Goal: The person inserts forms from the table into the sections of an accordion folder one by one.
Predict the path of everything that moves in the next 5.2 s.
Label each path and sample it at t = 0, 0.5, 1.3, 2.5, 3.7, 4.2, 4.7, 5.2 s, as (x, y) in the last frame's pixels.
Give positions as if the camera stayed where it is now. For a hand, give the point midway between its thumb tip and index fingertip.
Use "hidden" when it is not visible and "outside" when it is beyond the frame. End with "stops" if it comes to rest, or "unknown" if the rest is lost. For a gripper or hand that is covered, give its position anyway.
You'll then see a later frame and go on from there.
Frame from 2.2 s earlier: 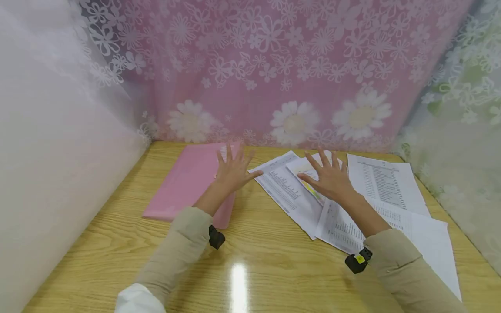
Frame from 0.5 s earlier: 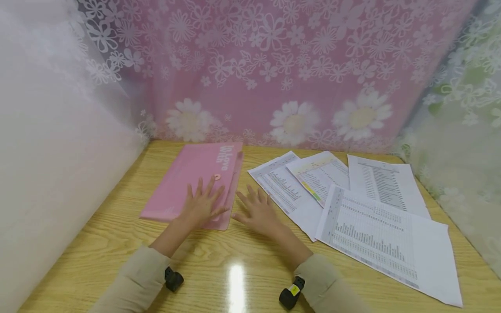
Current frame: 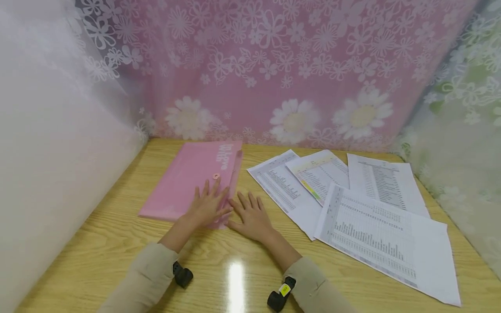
pink accordion folder: (195, 182) (195, 182) (199, 183) (215, 176) (218, 170) stops
left hand: (236, 196) (232, 195) (209, 179) (193, 158) stops
right hand: (233, 210) (233, 211) (232, 210) (249, 199) (256, 192) (311, 176) (376, 197) (380, 206)

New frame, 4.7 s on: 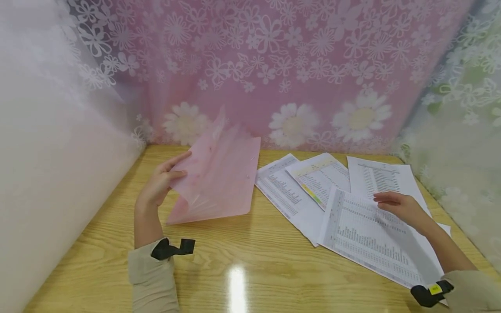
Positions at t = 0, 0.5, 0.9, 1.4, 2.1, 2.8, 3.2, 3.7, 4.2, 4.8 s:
white form with gray-edged table: (388, 243) (388, 243) (385, 246) (383, 251) (361, 240) (363, 222) (352, 202) (331, 183) (309, 169) (291, 158)
right hand: (379, 199) (383, 209) (385, 213) (391, 215) (380, 214) (389, 205) (382, 193) (363, 178) (344, 165) (328, 152)

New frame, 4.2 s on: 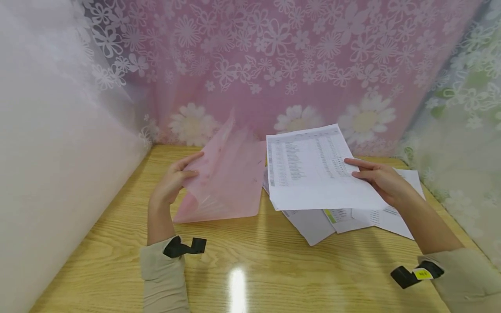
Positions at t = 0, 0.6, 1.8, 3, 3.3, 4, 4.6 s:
white form with gray-edged table: (317, 170) (300, 158) (269, 149) (249, 154) (245, 152) (249, 155) (243, 160)
left hand: (206, 161) (208, 161) (218, 163) stops
right hand: (350, 165) (334, 153) (303, 137) (276, 144) (271, 149) (268, 153) (256, 163)

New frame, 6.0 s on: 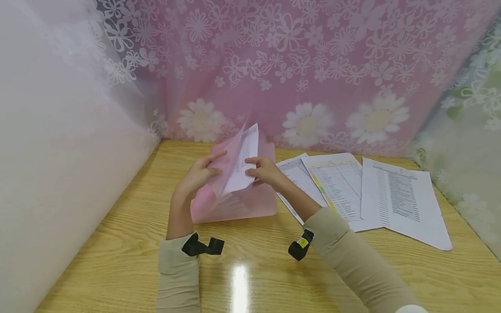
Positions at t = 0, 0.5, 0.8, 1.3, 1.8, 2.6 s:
right hand: (250, 167) (247, 168) (247, 167) (244, 171) (254, 162) (320, 157)

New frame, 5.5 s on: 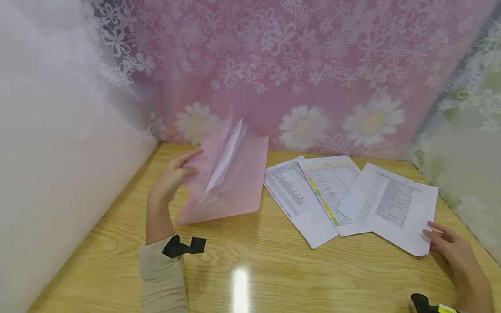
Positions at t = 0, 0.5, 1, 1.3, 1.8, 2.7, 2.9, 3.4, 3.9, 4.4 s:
white form with dark central column: hidden (393, 206) (393, 195) (382, 189) (362, 183) (326, 172) (320, 165) (306, 155) (291, 150) (278, 150)

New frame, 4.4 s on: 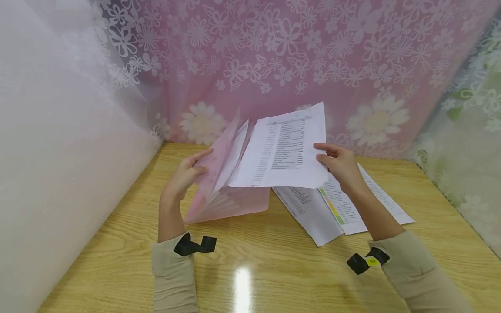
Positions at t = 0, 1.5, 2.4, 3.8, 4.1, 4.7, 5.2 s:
white form with dark central column: (285, 150) (267, 157) (255, 162) (243, 167) stops
right hand: (321, 150) (296, 148) (275, 154) (256, 160) (253, 164) stops

